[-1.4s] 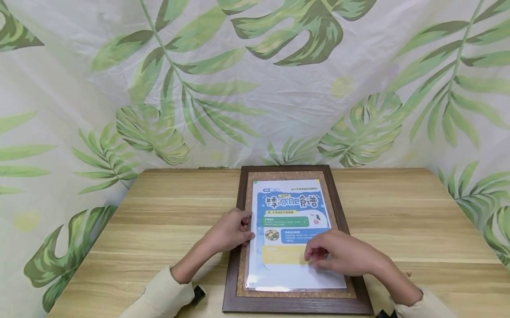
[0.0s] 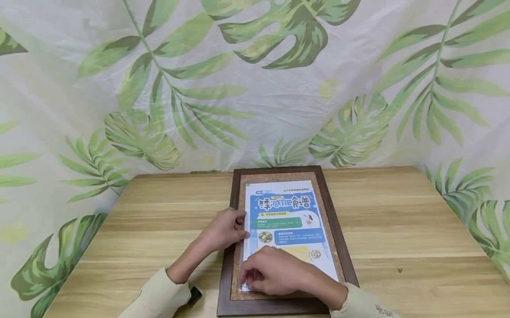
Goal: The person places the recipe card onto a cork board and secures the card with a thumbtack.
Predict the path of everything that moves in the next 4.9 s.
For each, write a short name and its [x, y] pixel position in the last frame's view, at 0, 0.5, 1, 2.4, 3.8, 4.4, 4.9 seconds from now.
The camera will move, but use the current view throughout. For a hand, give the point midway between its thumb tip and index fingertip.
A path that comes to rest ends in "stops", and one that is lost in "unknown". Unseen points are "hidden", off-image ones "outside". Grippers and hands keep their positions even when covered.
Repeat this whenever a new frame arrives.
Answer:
right hand: [237, 283] [235, 285] [234, 281] [270, 274] [325, 267] [349, 256] [374, 252]

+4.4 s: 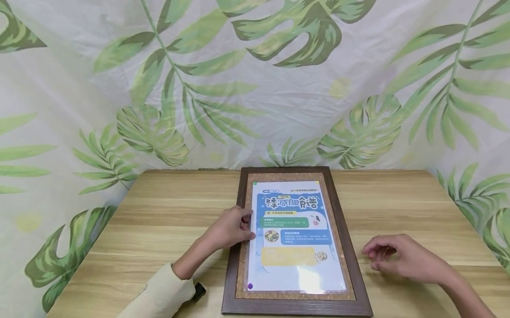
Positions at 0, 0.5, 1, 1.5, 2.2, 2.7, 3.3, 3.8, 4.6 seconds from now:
small gold thumbtack: [409, 276] [409, 276] [409, 276] [409, 276] hidden hidden hidden hidden [343, 286]
right hand: [357, 259] [382, 256] [391, 267] [393, 270] [385, 270] [365, 264] [341, 268] [329, 270] [324, 281]

